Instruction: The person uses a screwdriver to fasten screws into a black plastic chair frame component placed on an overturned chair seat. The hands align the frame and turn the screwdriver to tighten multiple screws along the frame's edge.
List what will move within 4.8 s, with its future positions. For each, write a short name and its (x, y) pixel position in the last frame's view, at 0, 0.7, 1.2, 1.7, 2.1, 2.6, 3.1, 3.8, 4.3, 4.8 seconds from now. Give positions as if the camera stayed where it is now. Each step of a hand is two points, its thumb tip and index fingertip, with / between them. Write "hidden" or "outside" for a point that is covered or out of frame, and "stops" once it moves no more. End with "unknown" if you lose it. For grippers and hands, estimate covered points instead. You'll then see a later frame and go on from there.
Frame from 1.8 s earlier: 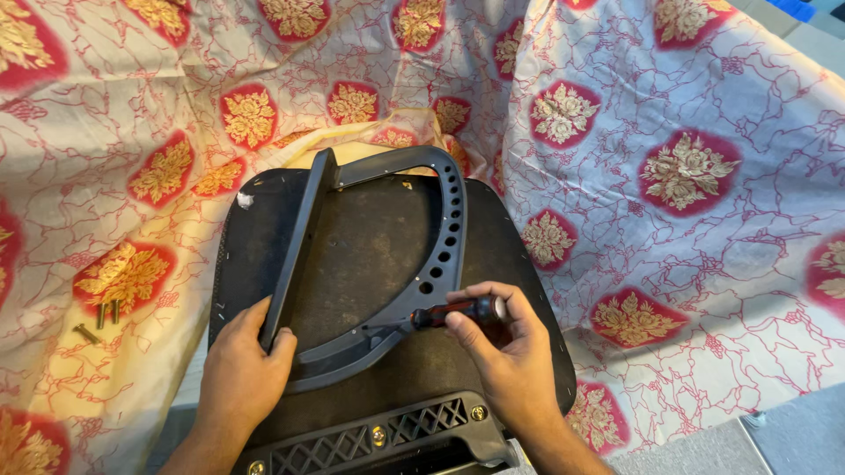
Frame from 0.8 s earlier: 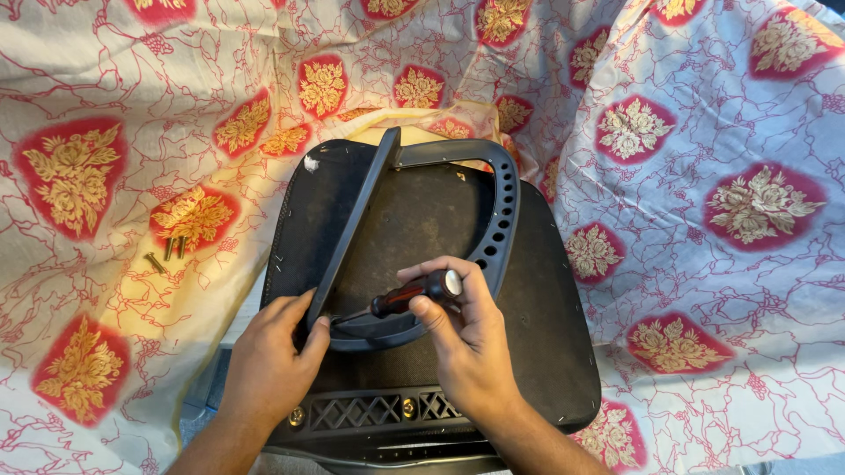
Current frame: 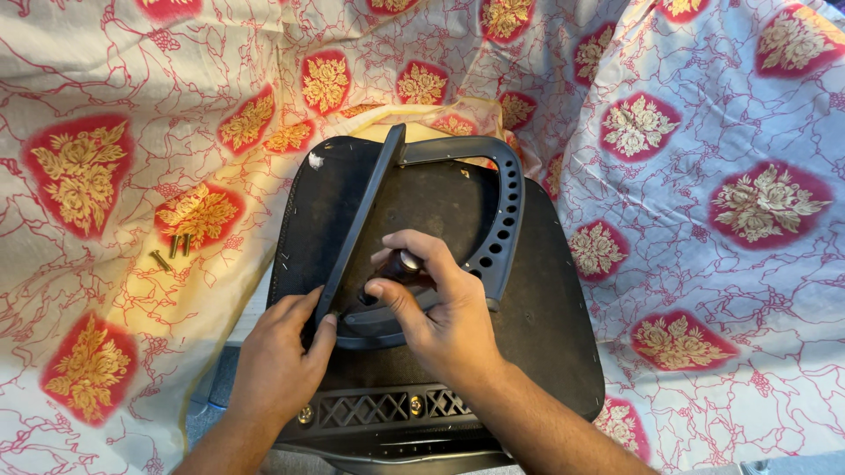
red and black screwdriver: (380, 284) (363, 281) (360, 282) (362, 276) (355, 264) (352, 278) (354, 271) (375, 283) (443, 271) (518, 270)
black plastic armrest frame: (491, 273) (487, 271) (481, 272) (489, 261) (488, 262) (486, 263) (487, 259) (490, 262) (499, 217) (473, 261)
left hand: (329, 320)/(321, 290) (327, 317)/(320, 290) (324, 318)/(316, 289) (323, 316)/(313, 286) (324, 315)/(316, 286) (322, 317)/(311, 281) (315, 279)/(322, 249) (338, 302)/(333, 251) (418, 360)/(385, 309) (470, 349)/(416, 286)
right hand: (370, 288)/(387, 239) (364, 283)/(369, 242) (363, 286)/(368, 247) (367, 295)/(389, 242) (344, 287)/(352, 231) (341, 282)/(349, 244) (370, 273)/(372, 225) (391, 286)/(394, 241) (463, 268)/(478, 228) (541, 271)/(572, 240)

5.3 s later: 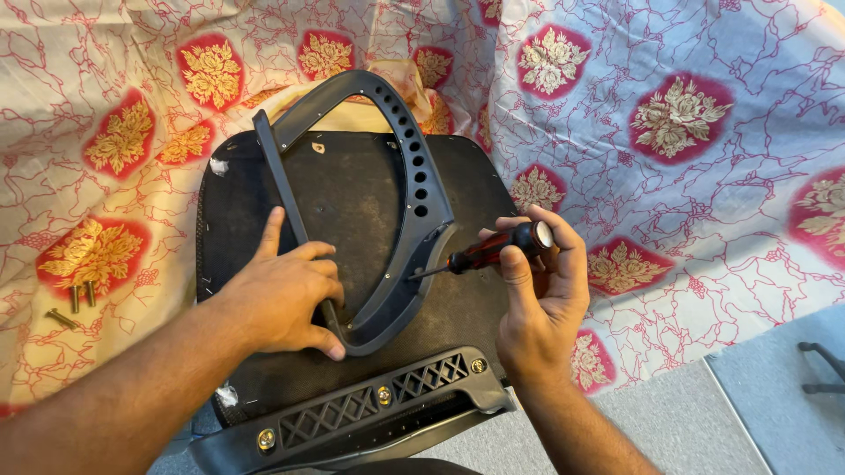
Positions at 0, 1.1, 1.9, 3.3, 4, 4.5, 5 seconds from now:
red and black screwdriver: (486, 255) (530, 285) (526, 286) (516, 288) (515, 277) stops
black plastic armrest frame: (422, 222) (427, 192) stops
left hand: (338, 361)/(339, 300) (488, 329)/(446, 307) stops
right hand: (509, 250)/(533, 213) (547, 284)/(571, 258) (534, 284)/(571, 268) (523, 286)/(549, 254) (529, 278)/(542, 243) (506, 272)/(529, 237) (515, 269)/(535, 237)

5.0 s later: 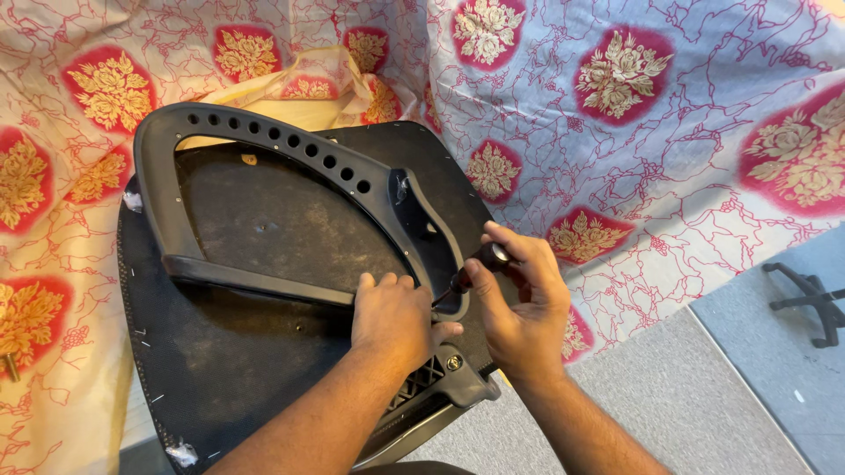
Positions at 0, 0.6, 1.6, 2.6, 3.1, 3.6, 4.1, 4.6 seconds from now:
red and black screwdriver: (469, 273) (479, 269) (482, 275) (472, 278) (475, 293) (475, 282) (478, 287) (492, 297)
left hand: (461, 331)/(414, 308) (458, 321)/(429, 295) (449, 335)/(463, 270) (444, 329)/(437, 278) (445, 349)/(439, 262) (443, 353)/(431, 255) (442, 354)/(431, 260) (441, 341)/(441, 269)
right hand: (473, 268)/(489, 231) (489, 260)/(504, 222) (493, 264)/(511, 230) (476, 271)/(498, 235) (484, 297)/(513, 249) (492, 278)/(510, 241) (488, 280)/(509, 246) (510, 305)/(543, 262)

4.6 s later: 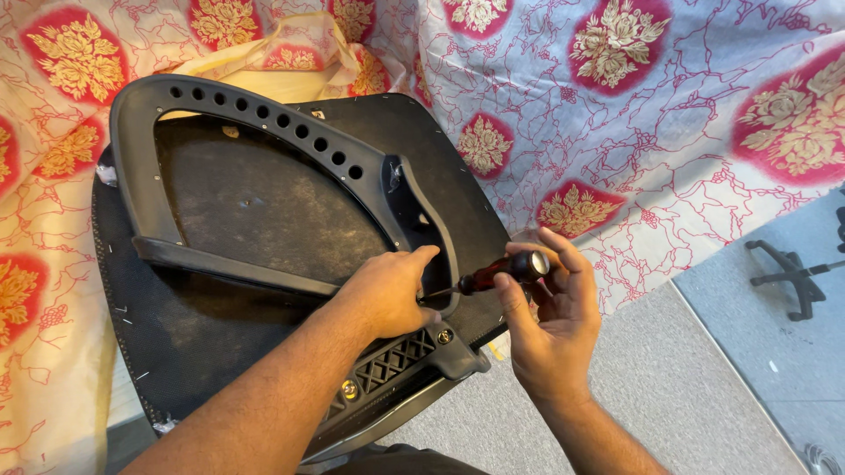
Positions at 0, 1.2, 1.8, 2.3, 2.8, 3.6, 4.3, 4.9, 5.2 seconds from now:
red and black screwdriver: (486, 277) (488, 278) (493, 274) (503, 272) (530, 275) stops
left hand: (433, 323)/(433, 249) (440, 329)/(421, 286) (434, 320)/(421, 291) (425, 306)/(419, 298) (412, 293)/(422, 284) (432, 290)/(419, 281) (428, 297)/(422, 289) stops
right hand: (504, 285)/(538, 240) (501, 276)/(529, 230) (506, 271)/(533, 224) (518, 274)/(554, 231) (547, 272)/(590, 235) (559, 273)/(597, 239) (562, 270)/(598, 235) stops

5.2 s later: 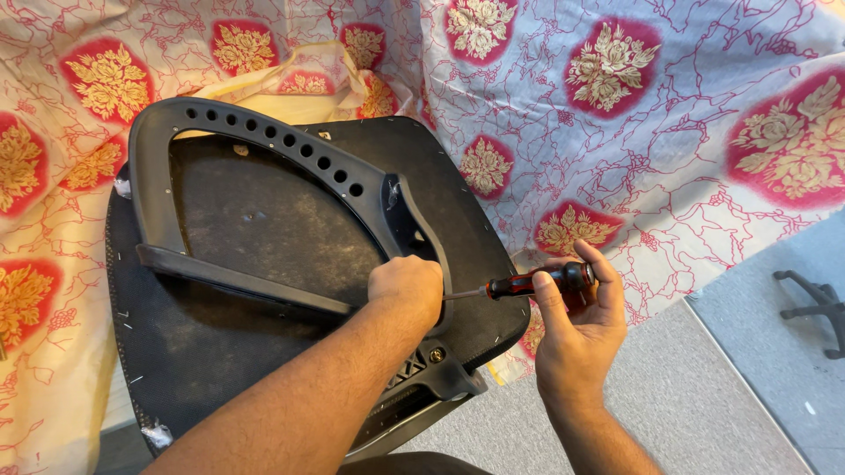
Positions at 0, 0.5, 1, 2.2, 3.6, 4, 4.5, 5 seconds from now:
red and black screwdriver: (518, 286) (526, 288) (532, 287) (533, 291) (441, 268) (448, 273) (454, 276) (465, 272)
black plastic armrest frame: (366, 201) (368, 200) (369, 201) (369, 197) (341, 205) stops
left hand: (421, 308)/(419, 300) (421, 307)/(420, 300) (418, 314)/(412, 309) (419, 310)/(409, 301) (10, 353)/(7, 359) (25, 331)/(21, 334) (25, 330)/(23, 334) (22, 313)/(22, 324)
right hand: (542, 279)/(577, 244) (550, 282)/(585, 247) (558, 280)/(596, 248) (561, 285)/(596, 252) (471, 256)/(505, 213) (478, 262)/(512, 219) (485, 263)/(517, 223) (493, 263)/(528, 222)

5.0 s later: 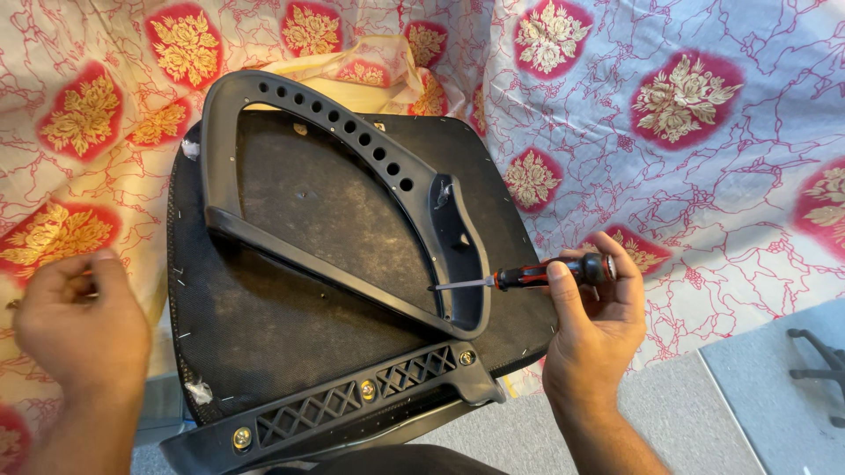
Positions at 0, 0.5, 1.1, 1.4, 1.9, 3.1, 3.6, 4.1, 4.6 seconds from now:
red and black screwdriver: (526, 276) (540, 259) (509, 252) (504, 244) (499, 242) (485, 224) (481, 231) (494, 232) (488, 228)
left hand: (105, 255)/(102, 265) (419, 333)/(404, 297) (428, 296)/(398, 287) (417, 289)/(412, 259) (417, 297)/(418, 258) (417, 298)/(417, 259) (414, 298)/(417, 257) (419, 299)/(419, 258) (421, 300)/(419, 258)
right hand: (557, 270)/(596, 236) (565, 255)/(593, 228) (522, 251)/(550, 221) (515, 242)/(541, 212) (510, 240)/(535, 211) (497, 221)/(516, 178) (492, 233)/(512, 187) (515, 220)/(529, 181) (497, 216)/(513, 177)

